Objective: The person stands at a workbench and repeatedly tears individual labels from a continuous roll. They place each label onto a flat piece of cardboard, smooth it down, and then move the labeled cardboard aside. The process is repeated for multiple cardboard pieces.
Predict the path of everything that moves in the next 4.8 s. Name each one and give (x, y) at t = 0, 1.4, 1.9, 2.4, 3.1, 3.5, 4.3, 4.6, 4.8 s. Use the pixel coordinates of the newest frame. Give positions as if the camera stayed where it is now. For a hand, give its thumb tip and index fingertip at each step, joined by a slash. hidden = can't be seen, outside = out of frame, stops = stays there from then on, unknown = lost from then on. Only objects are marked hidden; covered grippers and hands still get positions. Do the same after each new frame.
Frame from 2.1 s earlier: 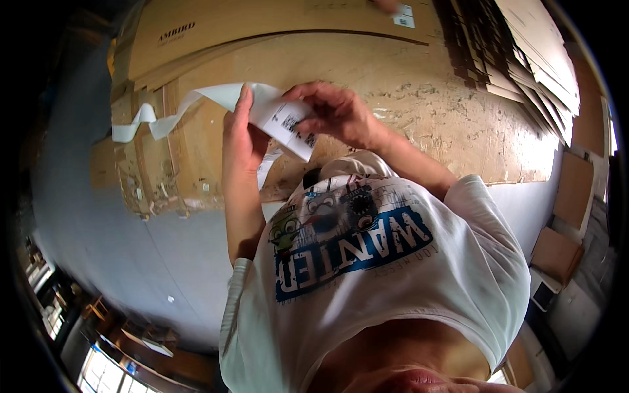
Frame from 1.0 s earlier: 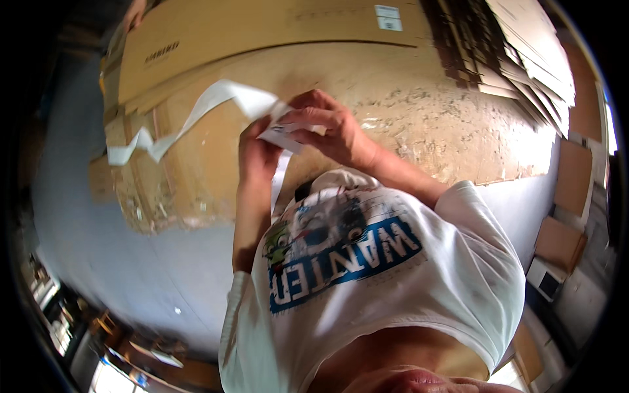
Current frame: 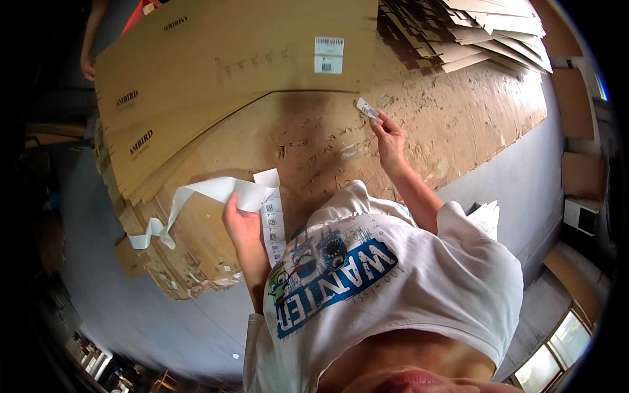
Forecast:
long white label strip: (236, 191) (237, 191) (234, 191) (221, 202) (134, 188) (137, 176) (138, 189) (158, 172) (168, 127)
small white QR label: (367, 108) (330, 43) (328, 44) (333, 44) (333, 44) (333, 44) outside outside hidden
flat AMBIRD cardboard sheet: (152, 157) (152, 157) (152, 157) (152, 157) (180, 99) (188, 98) (229, 47) outside outside
left hand: (232, 194)/(235, 185) (231, 193)/(235, 186) (229, 193)/(232, 186) (202, 210)/(199, 194) (116, 183)/(117, 186) (120, 165)/(120, 166) (121, 162)/(120, 162) (151, 151)/(151, 148) (177, 129)/(179, 126)
right hand: (373, 121)/(375, 111) (332, 42)/(338, 35) (336, 42)/(349, 36) (313, 76)/(309, 61) (377, 50)/(386, 43) (373, 53)/(379, 54) outside unknown

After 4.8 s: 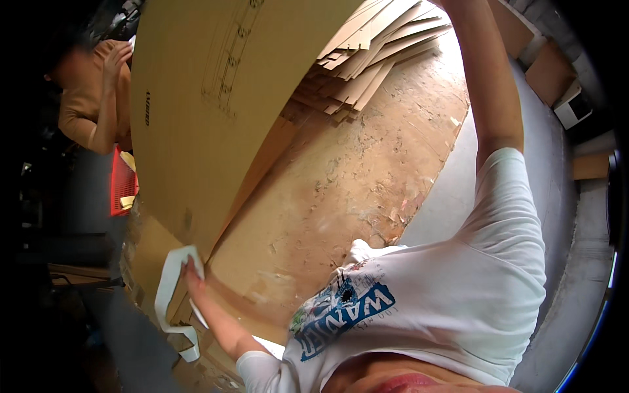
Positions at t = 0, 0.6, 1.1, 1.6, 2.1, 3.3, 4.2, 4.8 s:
long white label strip: (182, 257) (242, 64) (243, 127) (278, 210) (263, 246) (258, 250) (260, 278) (278, 271)
flat AMBIRD cardboard sheet: (216, 98) outside (353, 26) (353, 26) (353, 26) (353, 26) hidden hidden
small white QR label: hidden hidden (260, 151) (264, 195) (296, 207) (265, 142) (248, 192) hidden
left hand: (189, 256)/(190, 254) (242, 70)/(244, 68) (216, 103)/(223, 98) (248, 190)/(255, 177) (254, 244)/(251, 240) (252, 244)/(249, 241) (248, 272)/(250, 259) (271, 264)/(270, 255)

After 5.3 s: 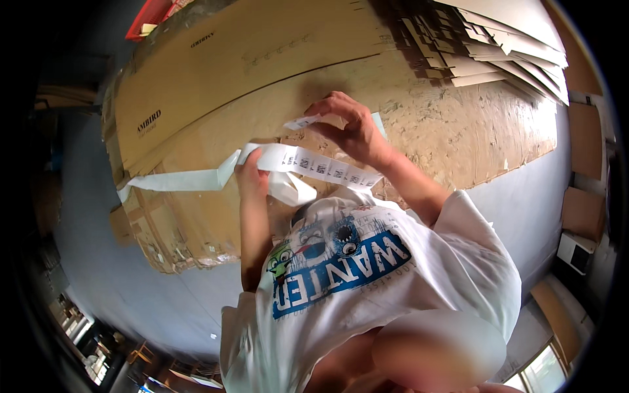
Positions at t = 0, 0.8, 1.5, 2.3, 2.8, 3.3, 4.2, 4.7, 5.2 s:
long white label strip: (273, 157) (271, 147) (272, 139) (266, 137) (164, 161) (168, 177) (150, 181) (206, 130) (378, 33)
small white QR label: (301, 122) (336, 41) (342, 37) (342, 42) (338, 37) (338, 37) (334, 33) (475, 15) (551, 34)
flat AMBIRD cardboard sheet: (236, 64) (236, 64) (236, 64) (236, 64) (208, 86) (221, 83) (229, 65) outside outside
left hand: (258, 149)/(255, 145) (259, 138)/(259, 137) (260, 132)/(260, 129) (251, 131)/(251, 125) (140, 160)/(138, 160) (133, 161)/(131, 163) (112, 156)/(109, 161) (193, 106)/(202, 100) (384, 5)/(390, 12)
right hand: (318, 125)/(314, 116) (339, 38)/(343, 33) (344, 34)/(345, 30) (353, 33)/(364, 29) (331, 58)/(339, 42) (379, 48)/(386, 46) (372, 25)/(380, 26) unknown

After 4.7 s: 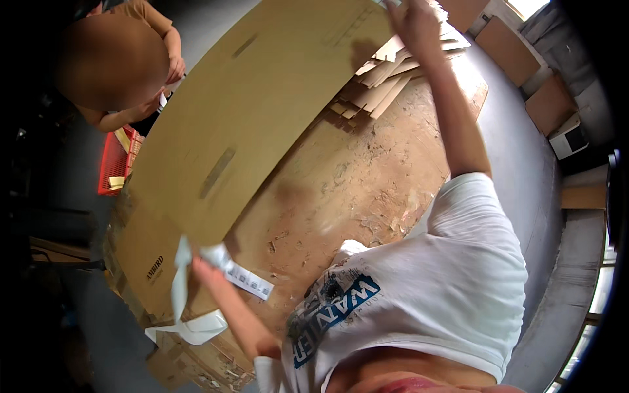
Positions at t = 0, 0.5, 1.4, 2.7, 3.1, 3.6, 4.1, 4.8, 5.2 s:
long white label strip: (211, 258) (296, 125) (331, 205) (234, 285) (241, 286) (269, 261) (280, 261) (259, 273) (260, 263)
small white QR label: (356, 49) (416, 4) hidden hidden hidden hidden hidden hidden hidden
flat AMBIRD cardboard sheet: (251, 113) (356, 23) (382, 42) (382, 42) (382, 42) hidden hidden hidden hidden
small white QR label: hidden hidden (340, 201) (274, 139) (279, 138) (272, 164) hidden hidden hidden
small white QR label: hidden hidden hidden (252, 274) (268, 273) (302, 263) (317, 268) (278, 139) (277, 141)
left hand: (192, 242)/(197, 234) (288, 101)/(296, 102) (316, 194)/(316, 183) (221, 286)/(215, 283) (236, 283)/(228, 279) (249, 258)/(251, 249) (283, 257)/(280, 253) (249, 271)/(245, 269) (249, 261)/(244, 259)
right hand: (383, 3)/outside (357, 62)/(345, 48) (347, 198)/(336, 184) (274, 137)/(277, 128) (282, 126)/(292, 119) (299, 253)/(276, 244) (311, 254)/(304, 254) (279, 134)/(284, 131) (279, 139)/(283, 133)

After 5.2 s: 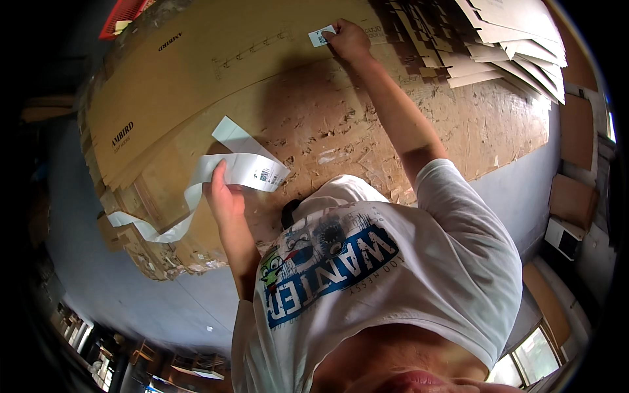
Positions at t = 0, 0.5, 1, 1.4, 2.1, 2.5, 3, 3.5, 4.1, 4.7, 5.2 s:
long white label strip: (234, 169) (233, 171) (229, 174) (236, 176) (263, 187) (256, 172) (251, 165) (250, 157) (177, 171) (199, 151) (211, 147)
small white QR label: (262, 174) (264, 177) (260, 178) (269, 180) (289, 197) (294, 188) (285, 176) (283, 175) (289, 78) (334, 53) (320, 30)
left hand: (222, 163)/(218, 157) (223, 164)/(219, 158) (219, 166)/(214, 160) (230, 170)/(223, 162) (254, 176)/(259, 165) (270, 169)/(274, 162) (263, 162)/(269, 156) (266, 154)/(270, 144) (168, 174)/(165, 169) (187, 152)/(188, 143) (207, 148)/(209, 140)
right hand: (324, 34)/(332, 30) (323, 34)/(331, 28) (332, 33)/(349, 25) (307, 46)/(315, 48) (297, 202)/(276, 180) (298, 186)/(288, 170) (294, 183)/(282, 166) (295, 175)/(287, 167) (313, 130)/(301, 84) (339, 59)/(339, 49) (321, 30)/(326, 27)

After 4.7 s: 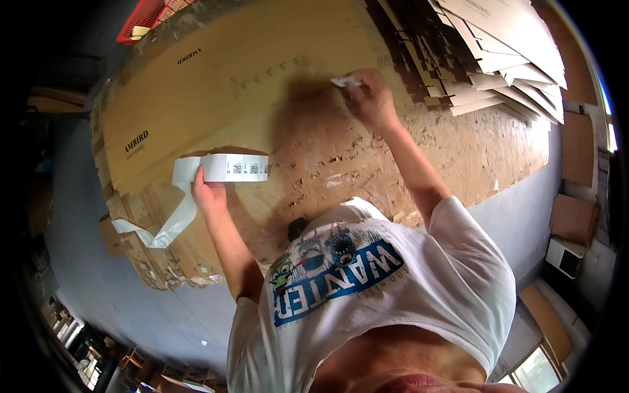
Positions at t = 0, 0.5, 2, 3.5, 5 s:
long white label strip: (211, 167) (223, 165) (229, 169) (227, 167) (279, 214)
small white QR label: (345, 82) (332, 58) (400, 64) (345, 60) (369, 118)
left hand: (200, 167)/(201, 159) (219, 165)/(221, 157) (223, 171)/(226, 165) (225, 167)/(225, 163) (261, 204)/(274, 193)
right hand: (350, 87)/(350, 77) (333, 57)/(338, 54) (399, 69)/(399, 67) (346, 59)/(349, 59) (311, 231)/(292, 187)

